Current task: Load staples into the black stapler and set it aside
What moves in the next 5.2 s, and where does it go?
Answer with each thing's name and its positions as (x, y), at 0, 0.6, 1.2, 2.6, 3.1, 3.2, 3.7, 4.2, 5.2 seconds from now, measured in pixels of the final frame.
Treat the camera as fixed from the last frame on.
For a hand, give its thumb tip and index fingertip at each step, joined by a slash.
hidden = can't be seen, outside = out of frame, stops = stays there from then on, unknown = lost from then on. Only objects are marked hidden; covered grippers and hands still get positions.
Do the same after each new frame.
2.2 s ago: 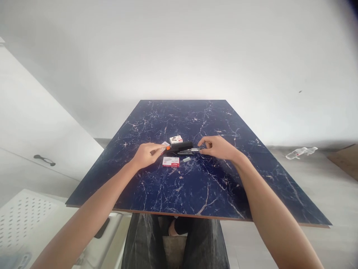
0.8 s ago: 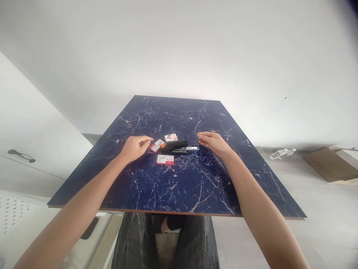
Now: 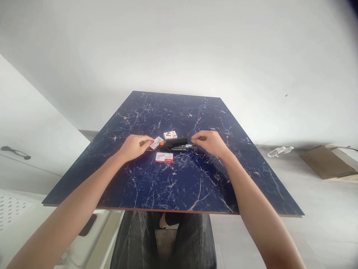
left hand: (150, 142)/(155, 142) (152, 142)/(155, 142) (152, 143)/(156, 143) (159, 148)/(161, 145) (160, 148)/(163, 145) (160, 148)/(163, 146) (160, 149)/(162, 147) stops
right hand: (194, 140)/(191, 140) (191, 146)/(189, 144) (191, 146)/(188, 146) (181, 157)/(192, 154) (178, 155)/(189, 154) (178, 154)/(189, 154) (180, 154)/(189, 154) (178, 153)/(188, 154) (179, 148)/(187, 152)

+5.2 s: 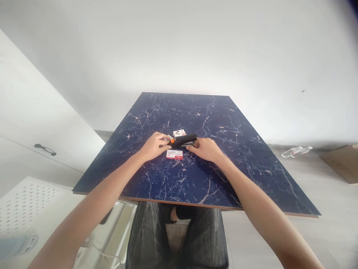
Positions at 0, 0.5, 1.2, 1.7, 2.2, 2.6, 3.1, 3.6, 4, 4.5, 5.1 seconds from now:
black stapler with orange button: (184, 141) (190, 141) (191, 142) (191, 142) (191, 141) (191, 140) (192, 141) (199, 136) (249, 124) (252, 125) (252, 128)
red and white staple box: (175, 155) (177, 159) (171, 142) (178, 149) (184, 150) (184, 150) (184, 148) (191, 147) (238, 134) (242, 136) (242, 136)
red and white staple box: (168, 138) (168, 138) (172, 146) (178, 154) (184, 157) (184, 157) (186, 154) (192, 152) (215, 147) (242, 140) (242, 140)
white box with black picture: (179, 134) (179, 134) (179, 134) (179, 134) (180, 134) (181, 138) (183, 138) (191, 137) (237, 125) stops
left hand: (171, 146)/(173, 146) (180, 165)/(184, 155) (166, 144)/(170, 134) (180, 159)/(182, 143) (179, 132)/(181, 132) (180, 139)/(183, 132) (186, 159)/(186, 132) (192, 158)/(193, 131) (240, 143)/(238, 118) (240, 143)/(237, 120) (186, 148)/(190, 143)
right hand: (189, 145)/(197, 149) (188, 139)/(192, 143) (188, 140)/(194, 144) (188, 140)/(195, 145) (189, 139)/(195, 144) (190, 140)/(197, 145) (190, 140)/(194, 142) (197, 143)/(201, 146) (244, 129)/(246, 134) (254, 124)/(264, 118) (188, 145)/(184, 140)

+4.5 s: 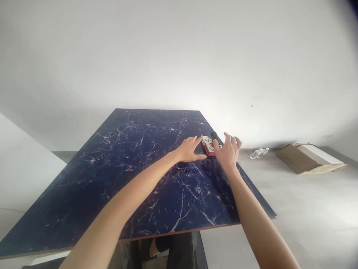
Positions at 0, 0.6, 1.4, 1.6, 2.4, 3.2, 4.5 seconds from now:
black stapler with orange button: (215, 139) (214, 143) (214, 143) (214, 143) (214, 143) (214, 143) (164, 141)
red and white staple box: (210, 149) (210, 149) (210, 149) (210, 149) (210, 149) (210, 149) (159, 151)
red and white staple box: (210, 153) (210, 153) (210, 153) (210, 153) (210, 153) (210, 153) (159, 156)
white box with black picture: (206, 140) (206, 140) (206, 140) (206, 140) (206, 140) (206, 140) (159, 141)
left hand: (207, 157)/(203, 135) (158, 168)/(163, 161) (158, 170)/(162, 161) (158, 169)/(163, 161) (159, 169)/(161, 157) (156, 168)/(158, 157) (118, 145)/(111, 130)
right hand: (216, 139)/(224, 132) (160, 164)/(156, 159) (160, 166)/(156, 158) (160, 166)/(156, 158) (160, 166)/(157, 158) (160, 165)/(157, 157) (163, 146)/(167, 141)

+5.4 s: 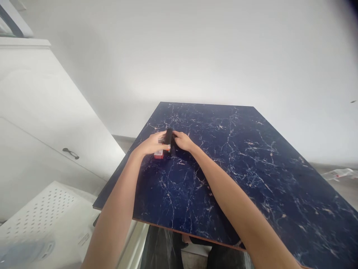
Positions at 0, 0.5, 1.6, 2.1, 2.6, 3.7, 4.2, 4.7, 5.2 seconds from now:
black stapler with orange button: (169, 140) (175, 139) (178, 133) (173, 135) (178, 140) (179, 142) (174, 137) (178, 135) (174, 136)
red and white staple box: (158, 153) hidden hidden hidden (149, 144) stops
left hand: (169, 146)/(173, 130) (174, 150)/(175, 131) (171, 136)/(176, 128) (172, 138)/(174, 130) (178, 141)/(180, 129) (174, 142)/(169, 132) (170, 141)/(164, 130) (176, 135)/(178, 130) (213, 168)/(212, 156)
right hand: (176, 139)/(168, 134) (181, 133)/(178, 129) (183, 133)/(180, 129) (180, 138)/(172, 135) (183, 134)/(178, 133) (188, 141)/(185, 136) (194, 147)/(191, 142) (189, 145)/(186, 138) (219, 176)/(217, 155)

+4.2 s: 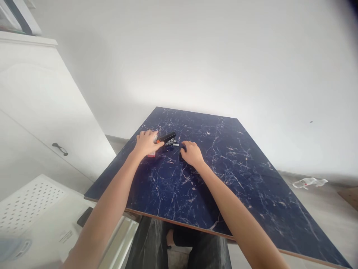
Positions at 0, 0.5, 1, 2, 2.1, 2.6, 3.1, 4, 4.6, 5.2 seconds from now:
black stapler with orange button: (167, 139) (170, 137) (167, 138) (167, 138) (167, 138) (167, 138) (167, 138) (167, 139) (195, 159) (191, 152)
red and white staple box: (151, 154) (151, 154) (151, 154) (151, 154) (151, 154) (151, 154) (151, 154) (154, 157) (171, 172) (170, 166)
white box with black picture: (156, 137) (156, 137) (156, 137) (156, 137) (156, 137) (156, 137) (156, 137) (165, 135) (194, 150) (190, 146)
left hand: (163, 142)/(159, 132) (168, 136)/(170, 132) (198, 166)/(199, 157) (198, 168)/(198, 157) (199, 169)/(200, 156) (199, 171)/(201, 157) (197, 160)/(196, 153) (170, 147)/(169, 139) (192, 165)/(194, 153) (188, 157)/(186, 152)
right hand: (184, 148)/(182, 144) (180, 147)/(177, 140) (203, 173)/(203, 157) (203, 172)/(203, 156) (202, 173)/(203, 156) (199, 175)/(200, 157) (203, 172)/(202, 156) (207, 168)/(204, 158) (204, 165)/(204, 164) (198, 156)/(198, 156)

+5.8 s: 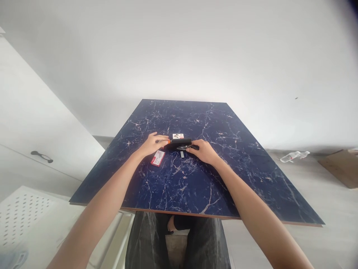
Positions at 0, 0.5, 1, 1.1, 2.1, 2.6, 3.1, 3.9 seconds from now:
silver strip of staples: (182, 154) (182, 154) (182, 154) (182, 154) (188, 158) (186, 157) (195, 146) hidden
left hand: (167, 141)/(170, 140) (166, 137)/(165, 146) (169, 140)/(170, 141) (169, 140)/(170, 142) (164, 135)/(169, 141) (164, 135)/(168, 141) (164, 135)/(168, 141) (169, 149)/(171, 138)
right hand: (188, 148)/(189, 148) (192, 150)/(190, 145) (189, 149)/(189, 147) (190, 148)/(190, 147) (192, 156)/(191, 158) (192, 157)/(190, 157) (200, 147)/(196, 148) (197, 156)/(198, 154)

